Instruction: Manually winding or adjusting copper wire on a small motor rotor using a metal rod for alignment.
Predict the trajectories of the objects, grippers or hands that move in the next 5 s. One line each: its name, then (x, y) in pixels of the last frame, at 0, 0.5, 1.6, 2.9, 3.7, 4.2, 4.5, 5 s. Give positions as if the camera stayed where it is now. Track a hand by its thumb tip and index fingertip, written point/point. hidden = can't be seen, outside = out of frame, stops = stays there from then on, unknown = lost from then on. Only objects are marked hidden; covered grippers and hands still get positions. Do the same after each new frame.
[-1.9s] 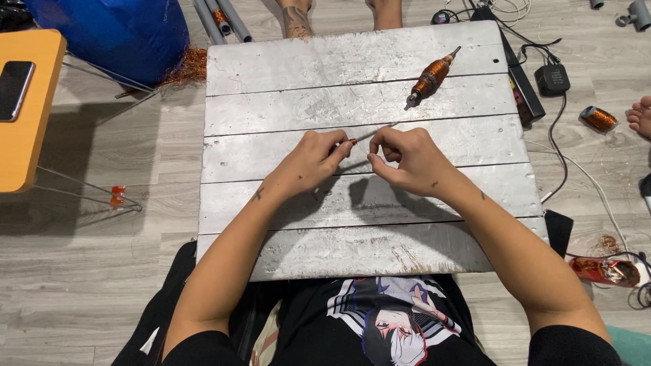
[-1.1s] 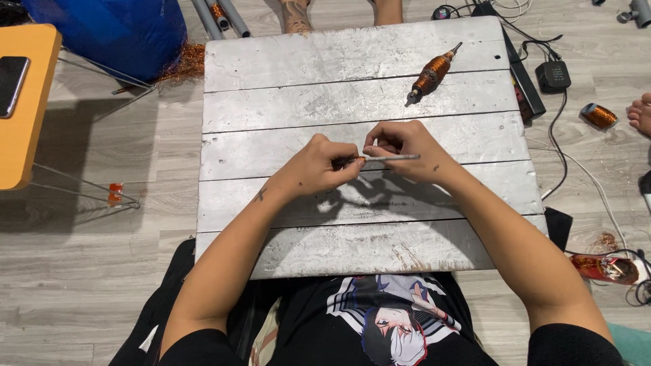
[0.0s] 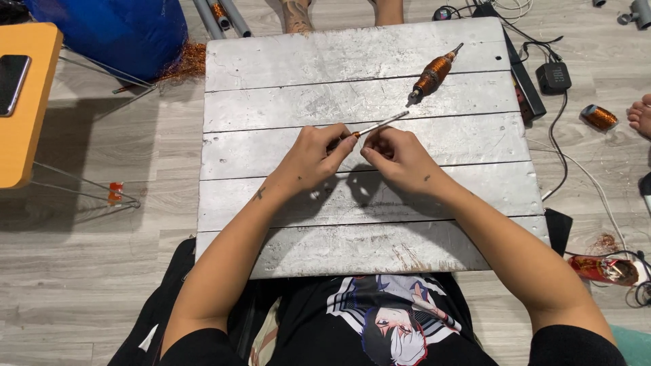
thin metal rod with copper winding: (370, 128) (376, 167) (368, 127) (368, 144) (291, 80) (279, 79) (301, 93) (300, 87)
left hand: (353, 137)/(349, 150) (354, 167)/(358, 178) (356, 136)/(343, 156) (362, 150)/(351, 165) (287, 97)/(301, 129) (278, 99)/(291, 132) (296, 110)/(306, 144) (296, 107)/(308, 141)
right hand: (368, 152)/(366, 155) (372, 146)/(374, 147) (369, 157)/(366, 153) (374, 171)/(371, 170) (387, 134)/(375, 116) (385, 139)/(380, 102) (400, 131)/(384, 127) (396, 127)/(397, 119)

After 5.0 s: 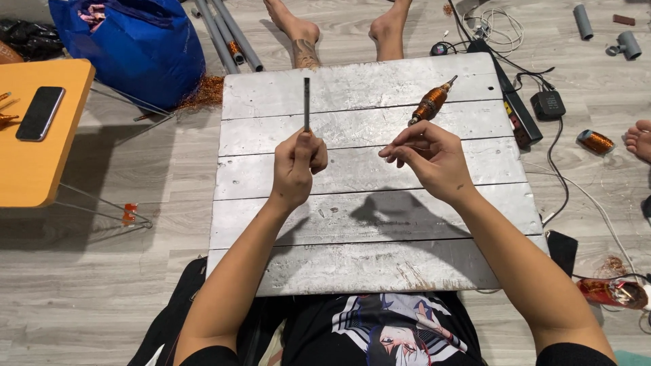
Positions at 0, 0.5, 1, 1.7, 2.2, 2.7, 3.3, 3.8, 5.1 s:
thin metal rod with copper winding: (307, 115) (336, 123) (339, 123) (343, 122) (309, 114) (279, 98) (375, 166) (377, 175) (372, 173)
left hand: (304, 132)/(314, 162) (328, 136)/(343, 166) (331, 137)/(338, 170) (332, 140)/(333, 170) (301, 127)/(305, 161) (273, 117)/(280, 149) (360, 177)/(345, 201) (359, 178)/(343, 202) (348, 176)/(345, 187)
right hand: (395, 149)/(396, 142) (387, 163)/(396, 158) (387, 159)/(404, 158) (375, 171)/(381, 170) (387, 156)/(379, 150) (448, 211)/(445, 207) (405, 209)/(396, 178) (374, 184)/(374, 189) (372, 180)/(372, 185)

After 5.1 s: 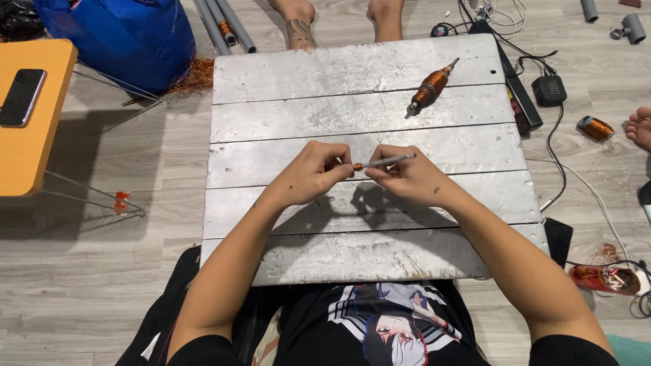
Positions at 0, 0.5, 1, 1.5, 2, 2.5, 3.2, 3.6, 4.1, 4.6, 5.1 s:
thin metal rod with copper winding: (374, 164) (377, 181) (363, 143) (380, 191) (368, 158) (370, 150) (368, 173) (364, 141) (377, 201) (365, 153) (373, 165)
left hand: (349, 167)/(346, 178) (357, 180)/(350, 193) (342, 149)/(335, 172) (361, 187)/(344, 204) (348, 161)/(337, 184) (356, 155)/(333, 177) (353, 175)/(343, 194) (353, 148)/(329, 172) (363, 198)/(339, 211) (349, 159)/(346, 179) (351, 167)/(348, 188)
right hand: (373, 171)/(373, 176) (379, 162)/(379, 164) (370, 177)/(372, 178) (373, 165)/(372, 166) (368, 188)/(372, 188) (363, 182)/(366, 187) (376, 166)/(376, 166) (365, 179)/(363, 177) (372, 175)/(368, 175) (370, 182)/(368, 181) (365, 174)/(360, 173)

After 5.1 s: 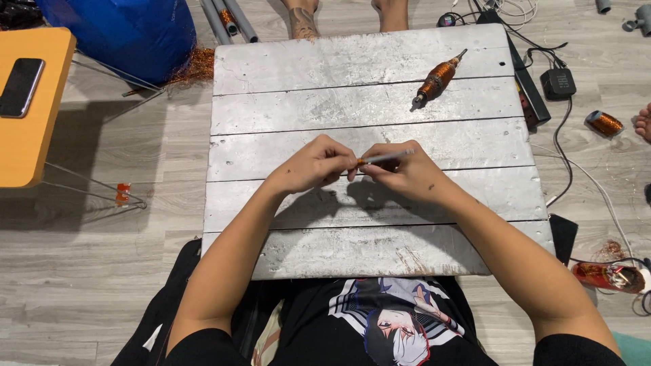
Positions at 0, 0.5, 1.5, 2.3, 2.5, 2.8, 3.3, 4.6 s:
thin metal rod with copper winding: (374, 159) (369, 174) (369, 205) (375, 189) (369, 198) (361, 156) (377, 172) (362, 116)
left hand: (351, 161)/(349, 183) (359, 174)/(353, 194) (352, 199)/(344, 217) (354, 183)/(342, 204) (349, 192)/(342, 207) (348, 160)/(344, 177) (356, 171)/(349, 191) (354, 131)/(346, 152)
right hand: (367, 168)/(361, 166) (373, 168)/(367, 168) (370, 167)/(368, 168) (371, 166)/(369, 168) (374, 169)/(373, 169) (369, 177)/(372, 178) (371, 165)/(372, 166) (373, 164)/(368, 135)

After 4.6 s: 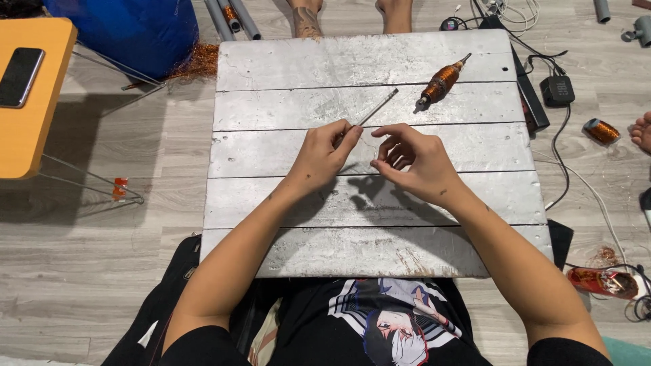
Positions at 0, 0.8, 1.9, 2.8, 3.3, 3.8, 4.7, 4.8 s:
thin metal rod with copper winding: (369, 115) (358, 104) (379, 124) (353, 100) (372, 117) (372, 119) (380, 128) (380, 128)
left hand: (361, 130)/(352, 150) (347, 119)/(349, 144) (367, 137)/(365, 156) (347, 114)/(350, 143) (364, 132)/(366, 154) (364, 131)/(360, 159) (371, 135)/(356, 161) (371, 134)/(352, 162)
right hand: (378, 163)/(374, 134) (390, 147)/(380, 153) (383, 149)/(385, 147) (386, 146)/(384, 144) (370, 157)/(373, 152) (397, 142)/(387, 141) (390, 143)/(398, 142) (395, 141)/(394, 128)

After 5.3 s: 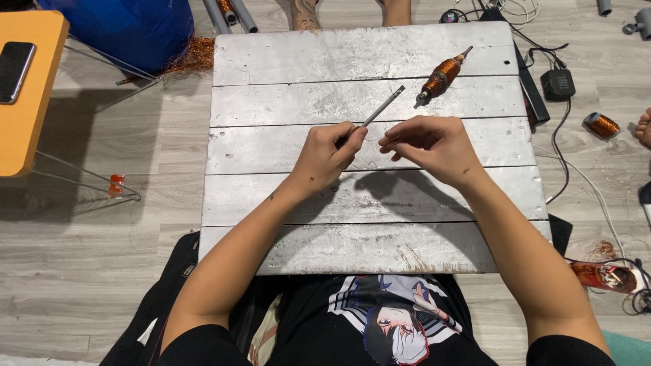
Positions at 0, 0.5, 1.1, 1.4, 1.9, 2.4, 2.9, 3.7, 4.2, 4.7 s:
thin metal rod with copper winding: (374, 115) (375, 117) (384, 129) (385, 125) (386, 124) (347, 91) (297, 59) (384, 125) (366, 106) (318, 70)
thin copper wire strand: hidden (386, 130) hidden hidden hidden (389, 148) (414, 154) (389, 147) (375, 144) (396, 140)
left hand: (366, 128)/(351, 157) (366, 129)/(352, 156) (374, 136)/(354, 157) (375, 138)/(358, 169) (373, 137)/(370, 164) (339, 106)/(340, 138) (294, 83)/(296, 118) (373, 135)/(357, 160) (357, 121)/(347, 150) (312, 89)/(308, 118)
right hand: (391, 149)/(388, 135) (397, 133)/(397, 135) (398, 146)/(407, 162) (398, 151)/(389, 146) (390, 170)/(400, 180) (428, 166)/(429, 196) (494, 198)/(494, 211) (376, 149)/(369, 147) (392, 157)/(402, 181) (468, 179)/(478, 185)

